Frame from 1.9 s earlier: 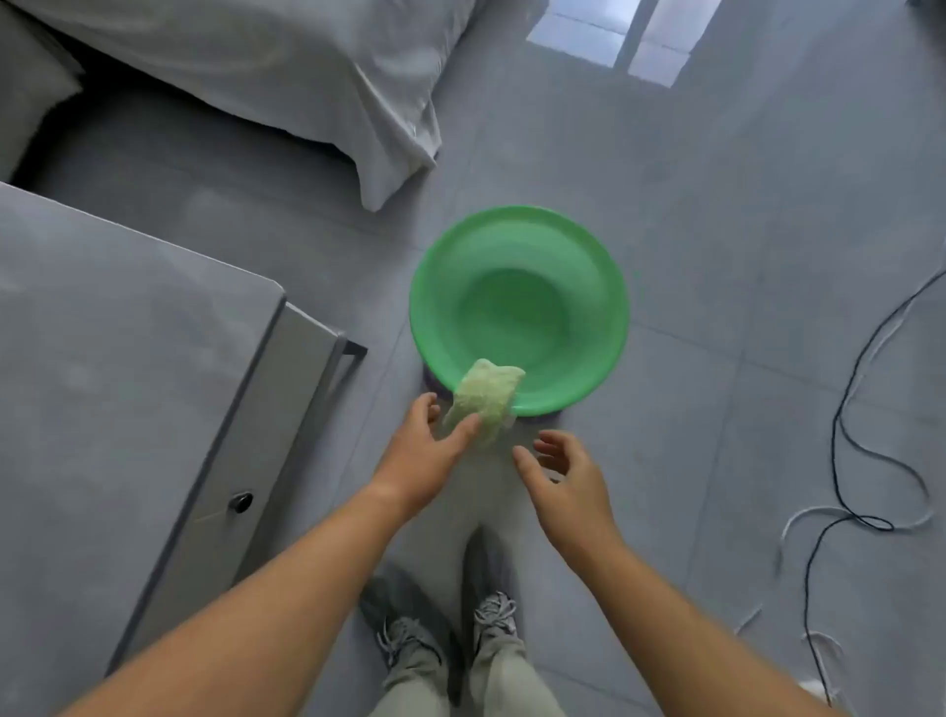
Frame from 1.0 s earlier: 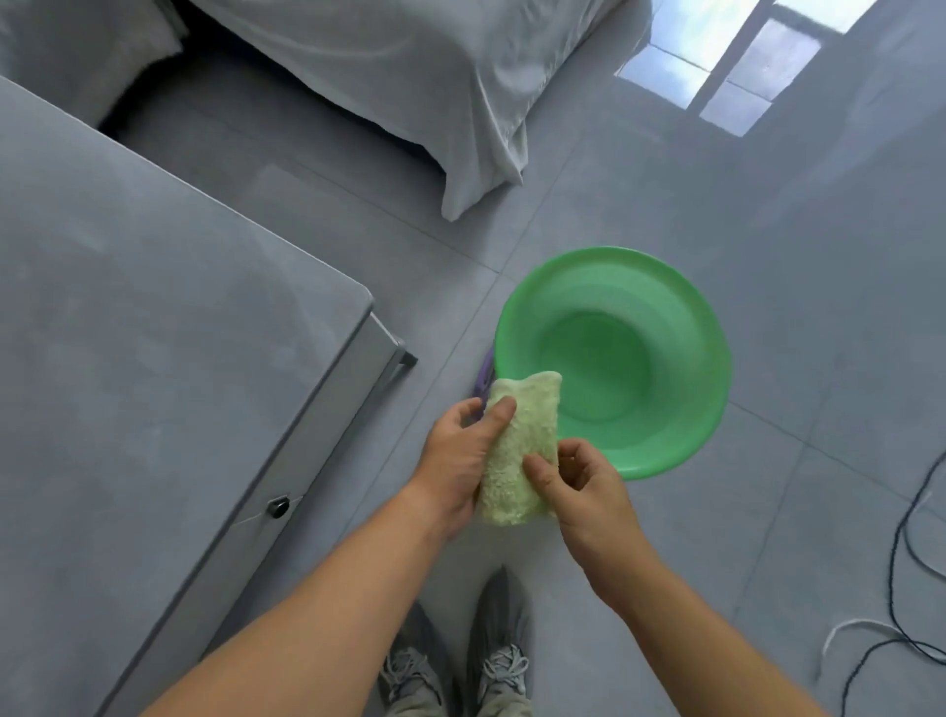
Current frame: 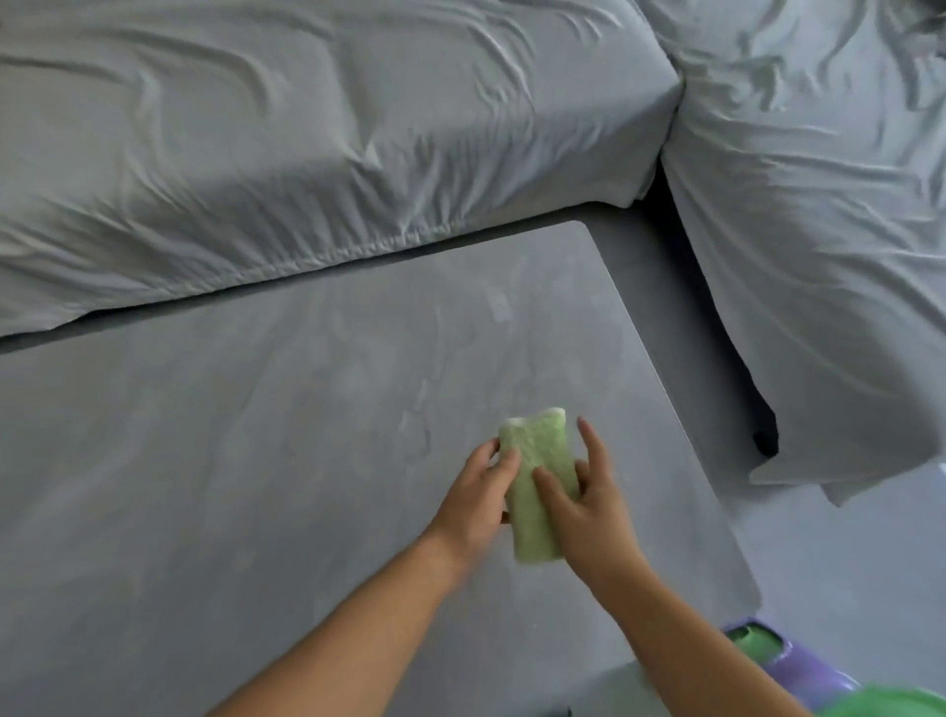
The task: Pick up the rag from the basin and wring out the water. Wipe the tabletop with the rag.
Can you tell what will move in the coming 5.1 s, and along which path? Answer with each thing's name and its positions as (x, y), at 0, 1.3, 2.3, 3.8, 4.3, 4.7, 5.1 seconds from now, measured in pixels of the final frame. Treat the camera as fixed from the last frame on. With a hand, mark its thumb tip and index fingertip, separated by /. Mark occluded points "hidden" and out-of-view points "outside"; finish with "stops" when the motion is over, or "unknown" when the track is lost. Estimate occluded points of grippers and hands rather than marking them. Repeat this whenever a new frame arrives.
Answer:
light green folded rag: (538, 485) (522, 238) (485, 279) (530, 297) (569, 304) (551, 331) (516, 350)
left hand: (515, 445)/(528, 442) (456, 327)/(431, 301) (449, 332)/(426, 304) (463, 370)/(428, 339) (463, 372)/(429, 340) (459, 374)/(428, 342) (457, 402)/(433, 365)
right hand: (540, 471)/(564, 420) (525, 267)/(513, 224) (498, 309)/(476, 273) (548, 327)/(522, 293) (579, 332)/(560, 301) (572, 359)/(548, 328) (530, 381)/(512, 352)

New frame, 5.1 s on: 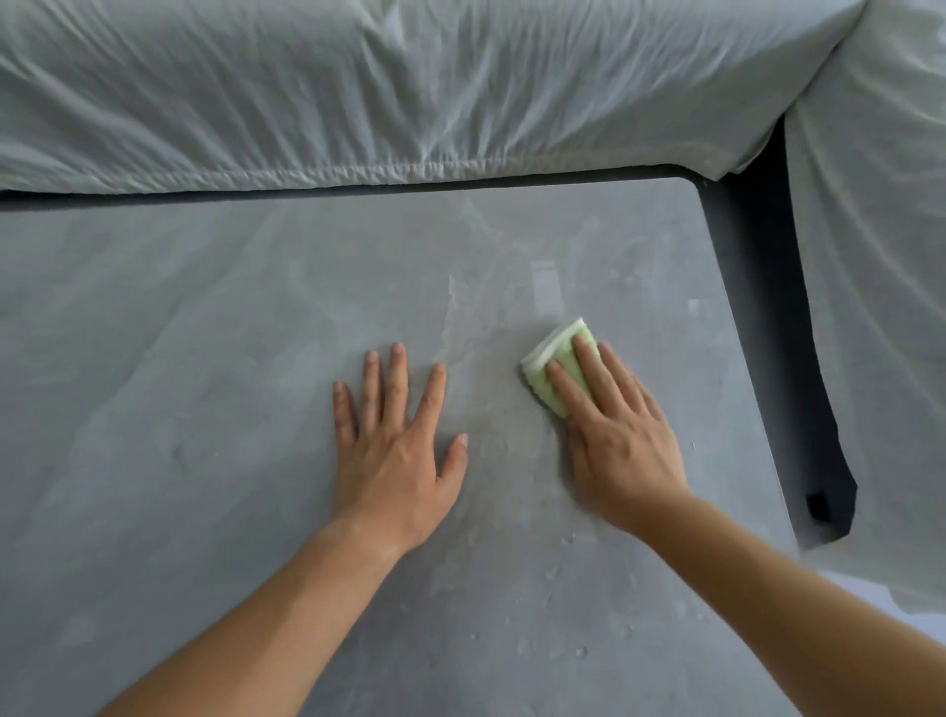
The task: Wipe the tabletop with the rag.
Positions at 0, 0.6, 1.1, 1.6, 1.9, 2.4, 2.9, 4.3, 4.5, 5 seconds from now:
light green folded rag: (563, 368) (500, 332) (562, 341) (677, 373) (666, 423) (680, 429) (645, 429) (493, 444) (471, 461) (505, 536)
left hand: (459, 437)/(431, 368) (447, 443)/(411, 371) (449, 446)/(417, 371) (489, 476)/(470, 400) (496, 483)/(472, 407) (499, 482)/(472, 408) (502, 485)/(477, 405) (428, 535)/(414, 443) (411, 539)/(404, 445) (434, 557)/(434, 472)
right hand: (578, 425)/(556, 369) (525, 382)/(489, 328) (561, 387)/(547, 331) (673, 418)/(669, 354) (684, 478)/(660, 416) (702, 485)/(675, 422) (660, 486)/(631, 423) (515, 501)/(478, 440) (496, 520)/(460, 460) (534, 600)/(496, 535)

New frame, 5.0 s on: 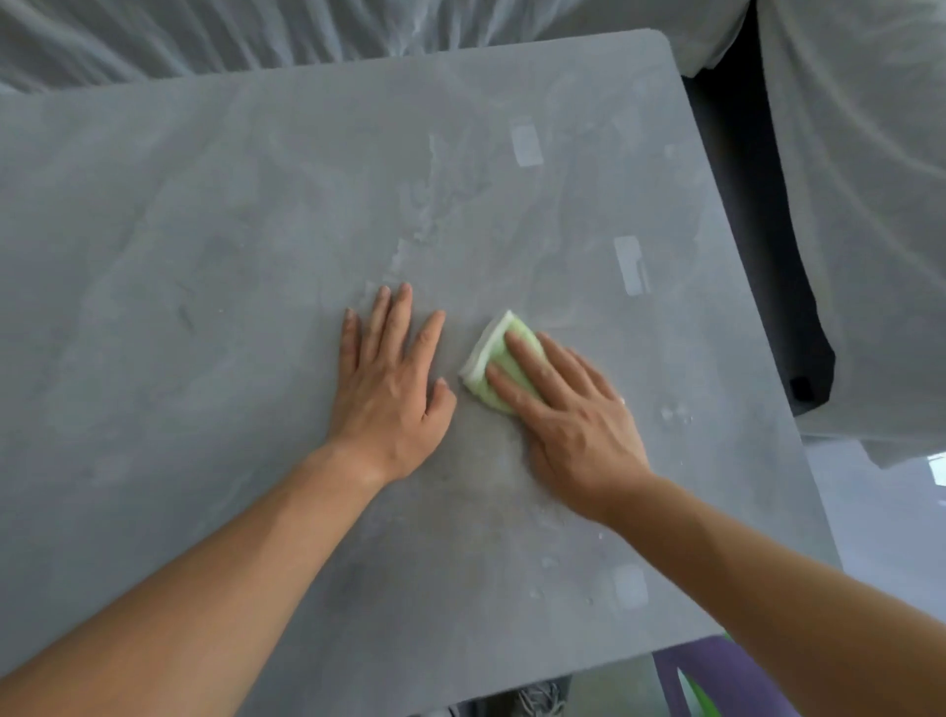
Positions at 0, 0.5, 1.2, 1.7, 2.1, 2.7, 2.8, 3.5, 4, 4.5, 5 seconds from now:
light green folded rag: (504, 364) (559, 398) (703, 323) (735, 368) (715, 384) (572, 465) (571, 420) (509, 430) (495, 489) (519, 539) (623, 542)
left hand: (439, 383)/(432, 315) (490, 407)/(462, 336) (544, 428)/(517, 357) (545, 428)/(519, 355) (544, 428)/(523, 354) (467, 470)/(451, 400) (465, 469)/(449, 398) (438, 501)/(420, 424) (425, 508)/(420, 430) (446, 514)/(439, 443) (523, 540)/(501, 460)
right hand: (535, 419)/(496, 361) (592, 454)/(551, 398) (708, 383)/(692, 314) (750, 428)/(724, 364) (715, 449)/(699, 377) (602, 527)/(564, 468) (594, 479)/(561, 418) (525, 496)/(498, 428) (517, 550)/(486, 485) (545, 603)/(513, 539) (652, 608)/(619, 541)

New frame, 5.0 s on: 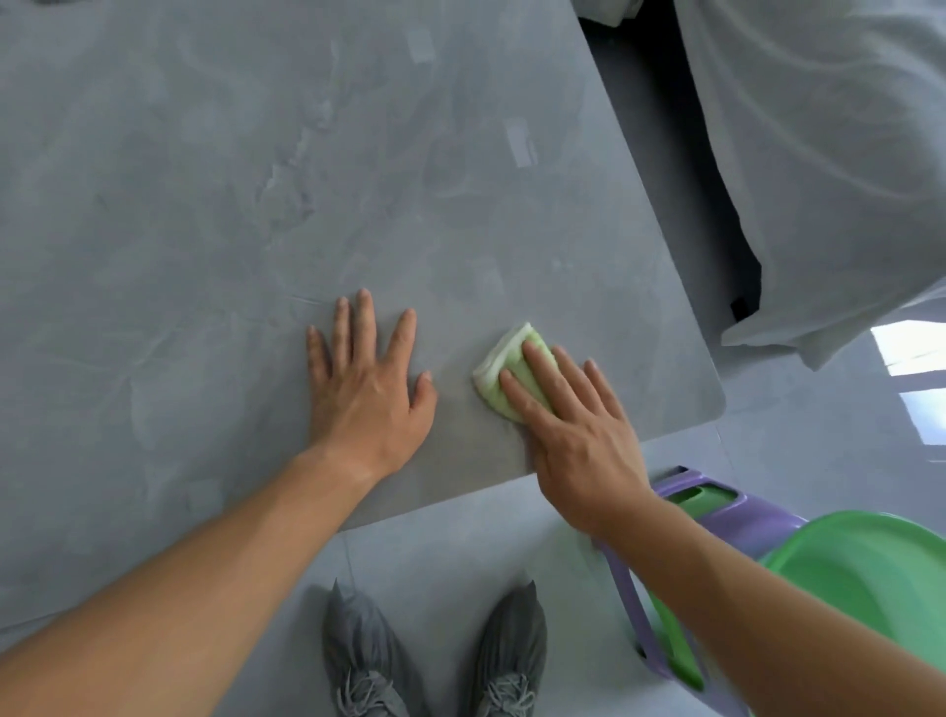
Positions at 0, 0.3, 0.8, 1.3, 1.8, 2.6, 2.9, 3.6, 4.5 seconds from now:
light green folded rag: (516, 374) (584, 335) (656, 362) (525, 366) (408, 329) (364, 51) outside outside outside
left hand: (422, 376)/(401, 312) (461, 387)/(446, 318) (464, 386)/(446, 318) (396, 385)/(373, 325) (291, 369)/(266, 310) (202, 137)/(170, 83) (202, 77)/(176, 35) (189, 70)/(165, 26) (136, 93)/(108, 42)
right hand: (545, 431)/(511, 372) (595, 390)/(576, 327) (668, 416)/(648, 357) (540, 427)/(514, 358) (426, 390)/(397, 324) (368, 87)/(356, 34) (329, 10)/outside (289, 25)/outside (198, 41)/outside

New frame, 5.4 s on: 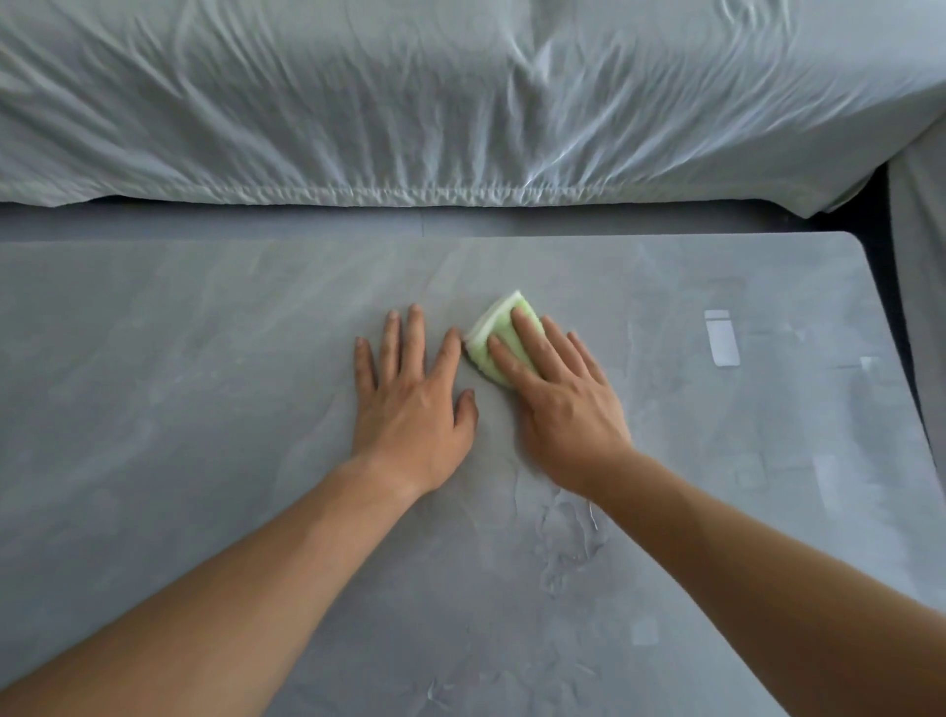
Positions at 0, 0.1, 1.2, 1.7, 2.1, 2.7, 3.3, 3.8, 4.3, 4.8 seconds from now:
light green folded rag: (507, 340) (539, 316) (623, 340) (565, 342) (496, 327) (487, 374) (616, 346) (617, 386) (563, 432) (507, 437)
left hand: (469, 390)/(451, 326) (474, 390)/(450, 325) (488, 390)/(452, 325) (453, 419)/(425, 352) (433, 423)/(407, 346) (437, 426)/(397, 345) (456, 438)/(418, 359) (463, 438)/(421, 363) (431, 464)/(401, 391) (426, 471)/(402, 396)
right hand: (525, 397)/(494, 343) (564, 370)/(532, 312) (641, 395)/(612, 341) (585, 395)/(558, 338) (512, 382)/(486, 323) (505, 434)/(476, 372) (624, 404)/(603, 341) (620, 454)/(602, 384) (587, 495)/(558, 429) (538, 504)/(500, 436)

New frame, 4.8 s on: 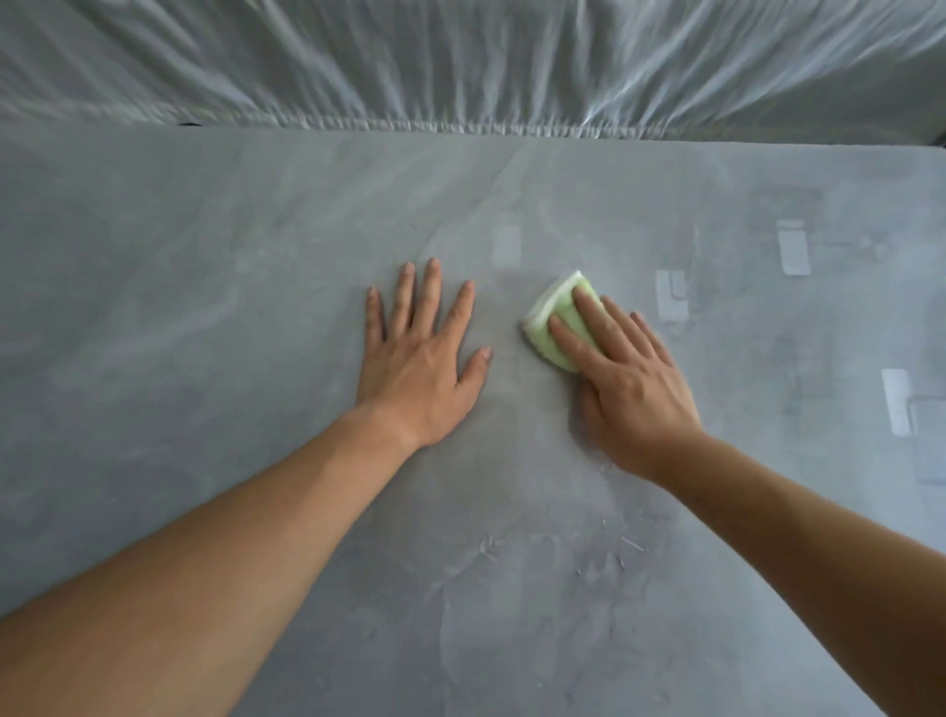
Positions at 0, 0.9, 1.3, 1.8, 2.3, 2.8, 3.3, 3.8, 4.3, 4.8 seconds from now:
light green folded rag: (565, 322) (523, 291) (554, 302) (628, 323) (625, 380) (598, 429) (570, 382) (509, 348) (440, 414) (468, 459)
left hand: (485, 349)/(464, 281) (456, 400)/(421, 315) (458, 404)/(426, 320) (468, 412)/(463, 338) (483, 417)/(465, 340) (485, 418)/(466, 342) (447, 444)/(431, 366) (426, 456)/(403, 372) (401, 474)/(386, 392) (402, 485)/(390, 400)
right hand: (592, 385)/(558, 323) (538, 350)/(515, 289) (568, 360)/(541, 298) (637, 385)/(615, 321) (638, 453)/(617, 377) (619, 509)/(588, 433) (580, 447)/(559, 375) (507, 410)/(498, 335) (454, 479)/(429, 412) (493, 528)/(460, 457)

